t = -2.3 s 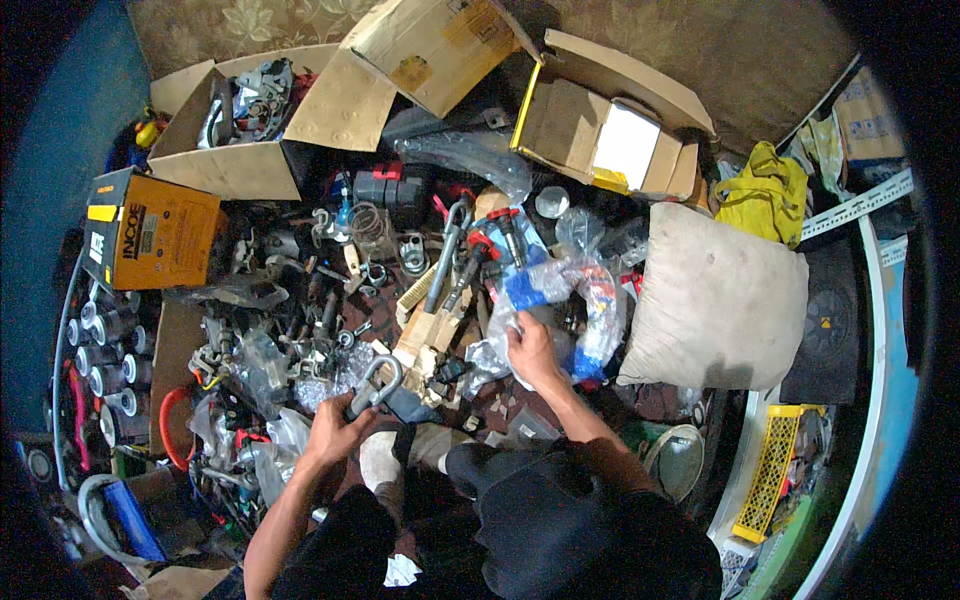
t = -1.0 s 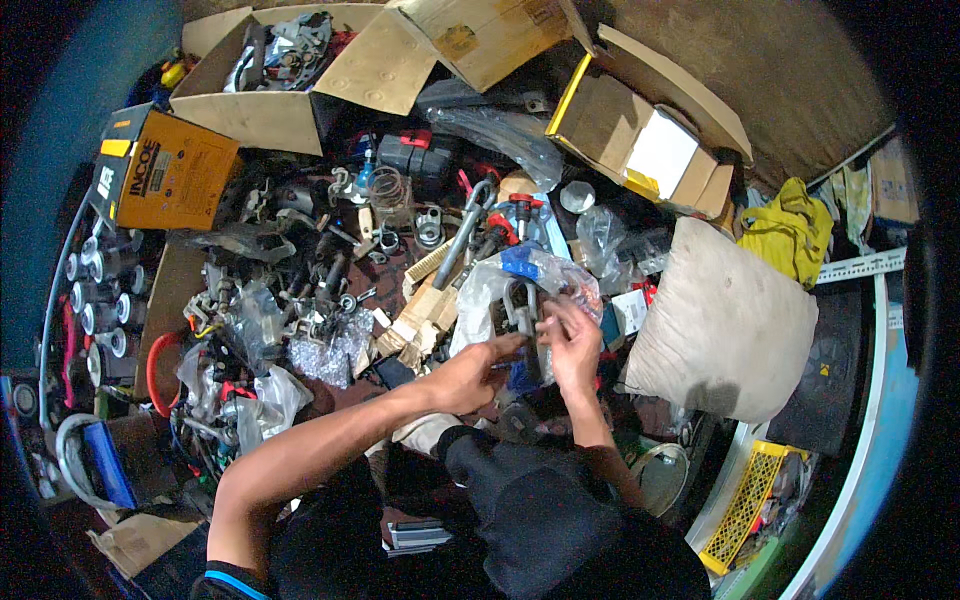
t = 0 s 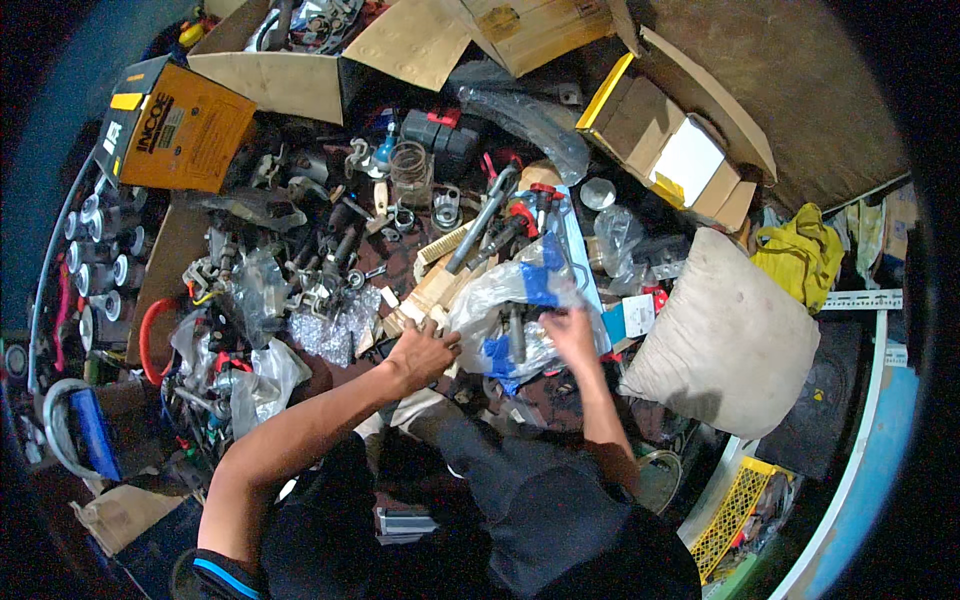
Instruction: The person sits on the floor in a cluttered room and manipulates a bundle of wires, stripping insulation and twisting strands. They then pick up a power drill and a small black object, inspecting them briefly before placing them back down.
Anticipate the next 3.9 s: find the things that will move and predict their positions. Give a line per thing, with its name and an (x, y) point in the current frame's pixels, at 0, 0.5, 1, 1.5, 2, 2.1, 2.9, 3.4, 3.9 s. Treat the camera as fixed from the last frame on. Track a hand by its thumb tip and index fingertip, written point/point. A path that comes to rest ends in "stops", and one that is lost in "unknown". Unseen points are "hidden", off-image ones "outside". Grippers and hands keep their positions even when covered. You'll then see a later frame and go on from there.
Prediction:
black ignition coil with red top: (507, 232) (507, 232) (507, 232) (507, 232) (507, 232) (510, 224) (555, 310) (524, 298) (524, 298)
left hand: (441, 366)/(450, 349) (440, 332)/(456, 331) (448, 354)/(474, 338) (442, 351)/(476, 319) (391, 363)/(400, 334) (392, 364)/(400, 335) (461, 366)/(462, 352) (446, 368)/(450, 352) (420, 369)/(422, 352)
right hand: (546, 315)/(548, 301) (530, 302)/(542, 300) (504, 324)/(522, 321) (496, 304)/(512, 311) (489, 267)/(485, 253) (498, 244)/(496, 228) (562, 335)/(577, 317) (553, 238)/(557, 235) (514, 232)/(516, 206)

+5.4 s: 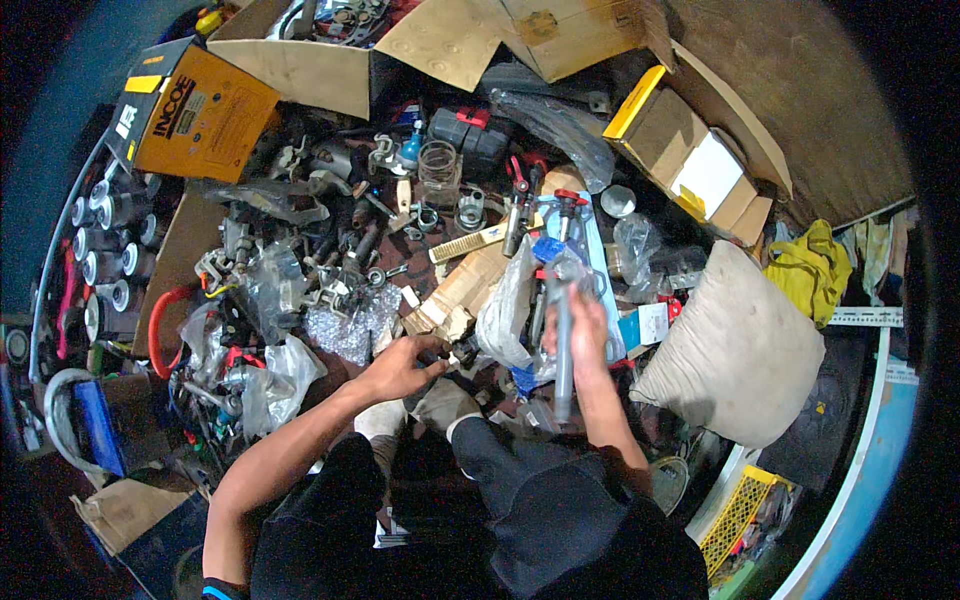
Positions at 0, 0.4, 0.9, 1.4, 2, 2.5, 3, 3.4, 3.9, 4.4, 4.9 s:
long grey metal eye bolt: (564, 337) (539, 296) hidden hidden hidden hidden hidden hidden hidden hidden hidden
black ignition coil with red top: (516, 214) (516, 214) (516, 214) (527, 256) (541, 315) (583, 315) (568, 300) (580, 300) (577, 298) stops
tool with red loop handle: (528, 183) (528, 183) (528, 183) (538, 175) (572, 317) (610, 325) (589, 303) (601, 302) (570, 281) (547, 278) (547, 278)
small black part: hidden hidden hidden hidden hidden hidden hidden (471, 349) (471, 349) (471, 349) (499, 334)
left hand: (445, 367)/(447, 352) (445, 370)/(447, 355) (444, 371)/(445, 353) (433, 370)/(433, 354) (441, 370)/(441, 351) (440, 370)/(439, 354) (444, 372)/(443, 358) (436, 372)/(437, 358) (438, 376)/(439, 357) (407, 365)/(407, 352) (405, 371)/(409, 339)
right hand: (579, 286)/(563, 300) (531, 312)/(551, 278) (520, 259)/(527, 249) (523, 199)/(547, 189) (558, 331)/(542, 332) (583, 344)/(604, 336) (558, 323)/(571, 327) (577, 319)/(597, 317) (558, 306)/(573, 302) (497, 342)/(493, 325) (490, 344)/(506, 326)

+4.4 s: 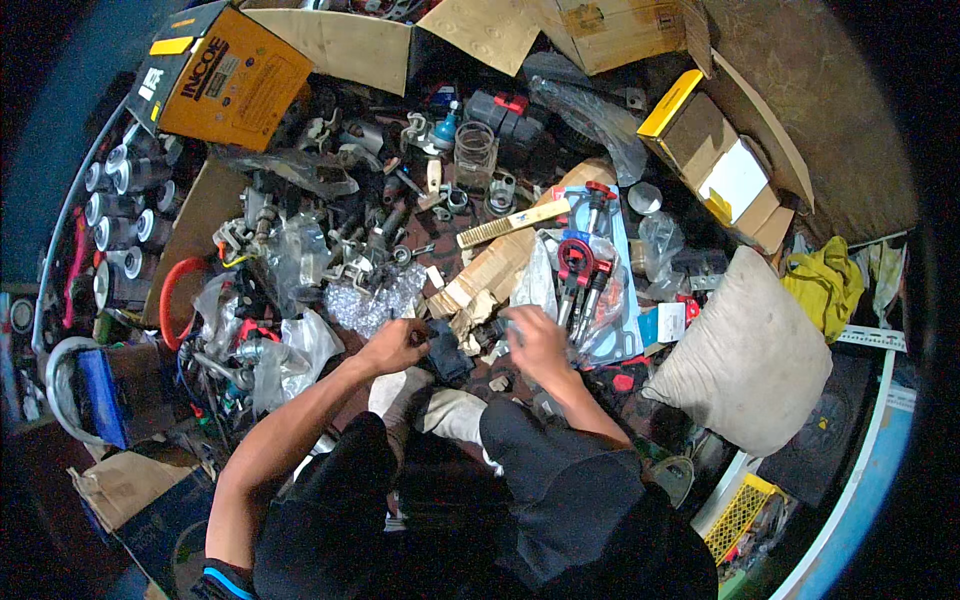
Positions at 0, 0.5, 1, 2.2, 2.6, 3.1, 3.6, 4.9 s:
small black part: (494, 333) (524, 319) (596, 311) hidden hidden hidden hidden hidden
flat dark rectangular module: (446, 352) (445, 351) (443, 356) (596, 316) (579, 312) (568, 299) (552, 305) (552, 305)
left hand: (427, 346)/(427, 333) (423, 353)/(429, 321) (425, 355)/(421, 336) (508, 331)/(545, 297) (501, 313)/(510, 303) (510, 331)/(526, 316) (415, 318)/(418, 304) (353, 312)/(346, 279)
right hand: (519, 328)/(517, 310) (513, 330)/(529, 313) (580, 315)/(601, 297) (612, 325)/(617, 321) (588, 327)/(600, 314) (569, 292)/(574, 273) (537, 305)/(537, 296) (411, 268)/(395, 247)

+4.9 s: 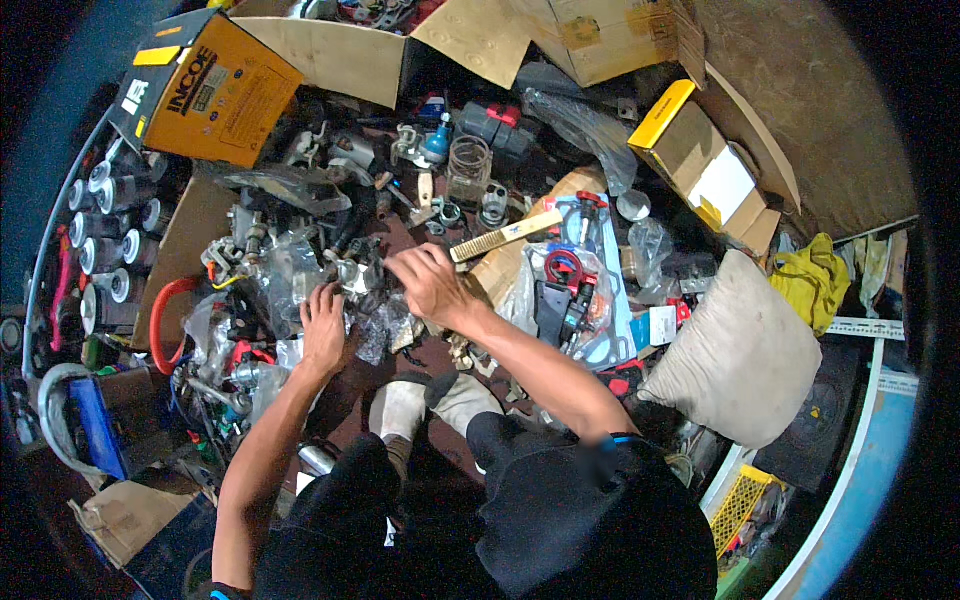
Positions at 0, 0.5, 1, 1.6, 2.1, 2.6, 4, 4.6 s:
clear plastic bag with blue and red print: (555, 300) (555, 300) (559, 312) (551, 310) (561, 322) (562, 323) (603, 334) (584, 352)
dark grey metal part: (393, 270) (567, 302) (575, 309) (557, 311) hidden hidden hidden hidden
small dark metal fitting: hidden (459, 320) (519, 291) (535, 285) hidden hidden hidden hidden
left hand: (347, 329)/(340, 297) (458, 334)/(461, 310) (514, 310)/(489, 306) (517, 320)/(500, 329) (514, 317)/(497, 326) (521, 319)/(508, 322) (536, 324)/(529, 320) (532, 355)/(522, 331)
right hand: (407, 285)/(391, 264) (551, 316)/(566, 296) (578, 314)/(600, 306) (565, 357)/(568, 361) (603, 366)/(595, 375) (586, 314)/(602, 304) (668, 303)/(672, 294) (547, 258)/(560, 245)

